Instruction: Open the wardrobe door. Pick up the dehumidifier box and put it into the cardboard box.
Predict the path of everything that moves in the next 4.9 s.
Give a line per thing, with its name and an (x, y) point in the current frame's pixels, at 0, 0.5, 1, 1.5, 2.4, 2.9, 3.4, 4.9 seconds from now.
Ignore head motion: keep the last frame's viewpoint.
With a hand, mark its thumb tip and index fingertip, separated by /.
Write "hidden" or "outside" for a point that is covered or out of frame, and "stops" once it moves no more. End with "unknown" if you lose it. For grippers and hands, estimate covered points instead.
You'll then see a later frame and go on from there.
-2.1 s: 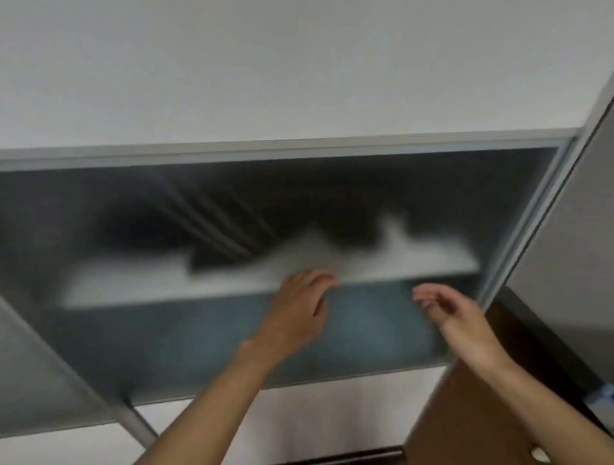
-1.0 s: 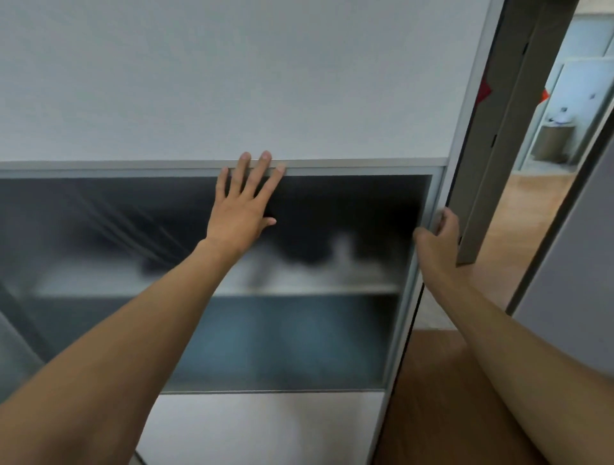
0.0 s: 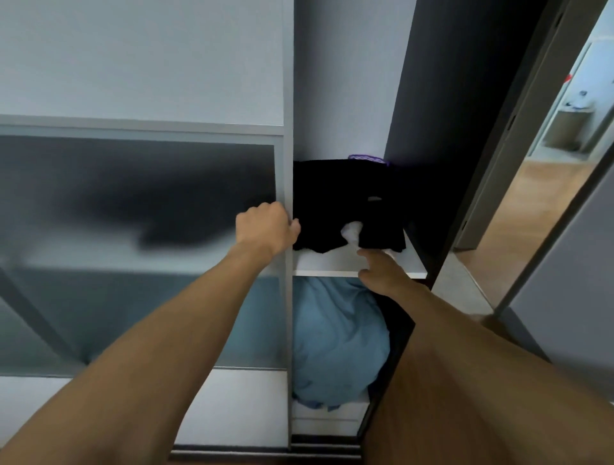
sliding wardrobe door with frosted glass: (120, 216) (73, 216) (43, 223) (86, 215) stops
dehumidifier box with purple lid: (367, 159) (367, 159) (367, 159) (367, 159) (367, 159) (362, 169) (364, 173) (270, 194)
left hand: (296, 218)/(281, 225) (227, 217)/(213, 227) (238, 281)/(220, 276) (311, 225)/(314, 216) (341, 180)/(339, 186) (347, 159)/(344, 162) (350, 165)/(350, 163) (245, 183)/(252, 195)
right hand: (361, 273)/(360, 251) (363, 286)/(360, 270) (366, 294)/(361, 267) (370, 266)/(367, 272) (363, 173)/(365, 173) (372, 174)/(376, 179) (358, 177)/(372, 161) (292, 171)/(279, 189)

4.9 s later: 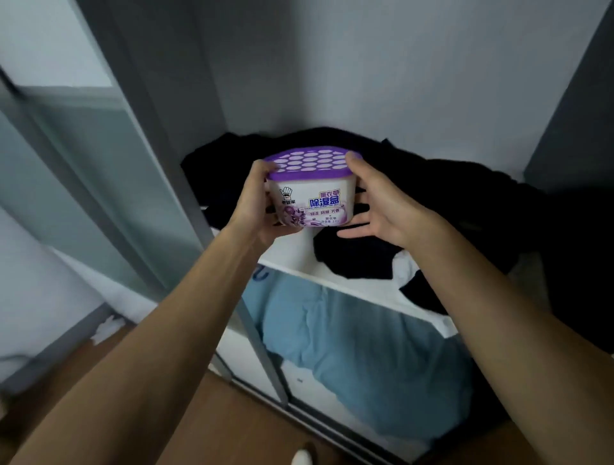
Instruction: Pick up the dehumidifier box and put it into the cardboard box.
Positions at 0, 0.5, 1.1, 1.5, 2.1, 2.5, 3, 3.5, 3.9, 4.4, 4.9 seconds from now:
dehumidifier box with purple lid: (312, 188) (132, 353) outside outside outside outside outside outside outside outside outside
left hand: (282, 170)/(296, 185) (75, 350)/(106, 339) outside unknown
right hand: (344, 159)/(332, 179) (172, 317)/(172, 320) outside outside outside outside outside outside outside outside outside

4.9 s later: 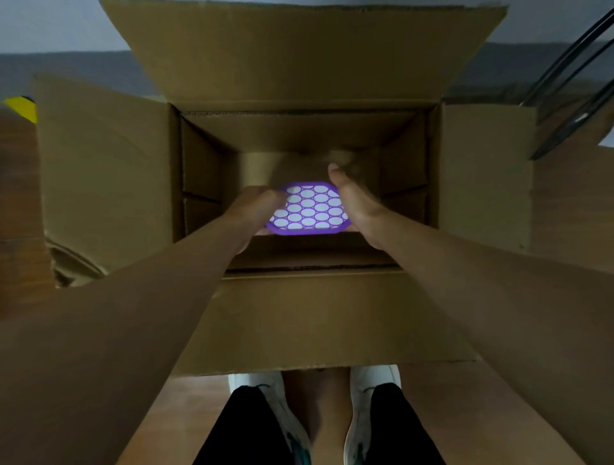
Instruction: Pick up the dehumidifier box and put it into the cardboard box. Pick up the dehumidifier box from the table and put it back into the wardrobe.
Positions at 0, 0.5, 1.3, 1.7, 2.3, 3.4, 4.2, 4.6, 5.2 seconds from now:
left hand: (285, 202)/(285, 201) (233, 177)/(231, 154) unknown
right hand: (329, 164)/(332, 188) (369, 172)/(352, 170) unknown

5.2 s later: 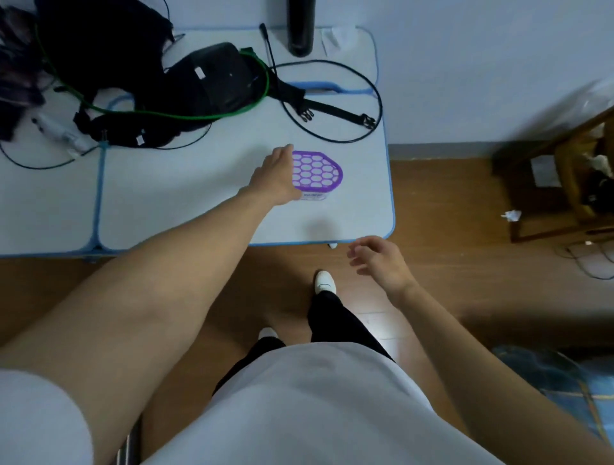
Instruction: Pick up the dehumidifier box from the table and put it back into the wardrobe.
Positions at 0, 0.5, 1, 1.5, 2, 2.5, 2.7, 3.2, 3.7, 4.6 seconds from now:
dehumidifier box with purple lid: (311, 175) (306, 195) (271, 224) outside hidden hidden hidden hidden hidden hidden
left hand: (303, 197)/(290, 149) (312, 212)/(289, 176) (276, 241)/(255, 222) outside unknown
right hand: (358, 252)/(351, 250) (318, 216)/(305, 167) (287, 245)/(272, 198) outside unknown

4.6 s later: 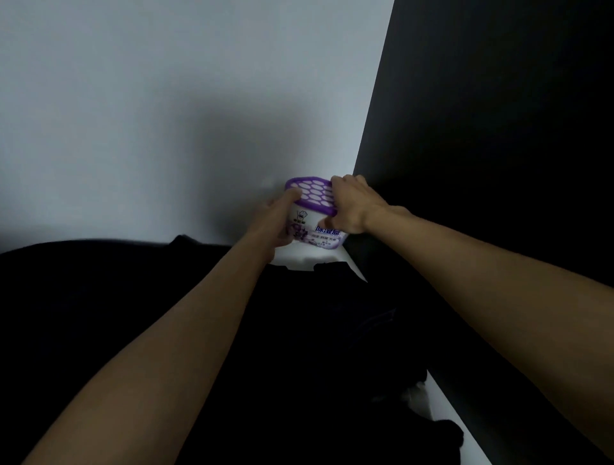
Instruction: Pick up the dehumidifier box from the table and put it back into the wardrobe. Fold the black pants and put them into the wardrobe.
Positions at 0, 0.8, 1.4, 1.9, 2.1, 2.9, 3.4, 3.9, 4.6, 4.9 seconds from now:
dehumidifier box with purple lid: (317, 212) (323, 230) stops
black pants: (67, 302) (67, 302) (67, 302) (67, 302) (67, 302) (67, 302) (67, 302) (67, 302) (78, 352) (65, 385)
left hand: (299, 192)/(296, 202) (298, 233)/(304, 224) (286, 218)/(286, 209) (228, 231)/(249, 216) (150, 297)/(175, 279) unknown
right hand: (318, 226)/(332, 188) (323, 239)/(334, 206) (316, 224)/(329, 191) (310, 234)/(308, 212) (254, 305)/(248, 280) outside/(158, 424) outside/(136, 448) outside unknown

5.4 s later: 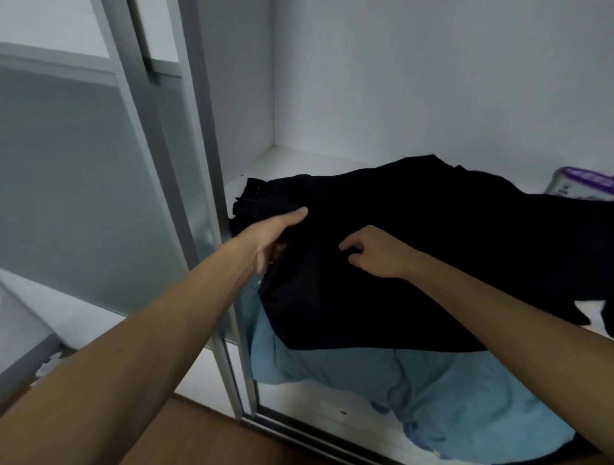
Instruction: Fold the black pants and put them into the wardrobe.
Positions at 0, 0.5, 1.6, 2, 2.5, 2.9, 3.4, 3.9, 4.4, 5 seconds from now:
black pants: (326, 268) (348, 276) (250, 319) (364, 371) (340, 378) (316, 426) outside outside (360, 451) (386, 421)
left hand: (311, 213)/(307, 239) (310, 241)/(303, 238) outside/(236, 408) outside outside outside outside (235, 463)/(250, 462) (244, 442)/(256, 441) outside
right hand: (350, 257)/(337, 247) (348, 335)/(328, 325) outside outside outside/(431, 440) outside outside outside outside outside

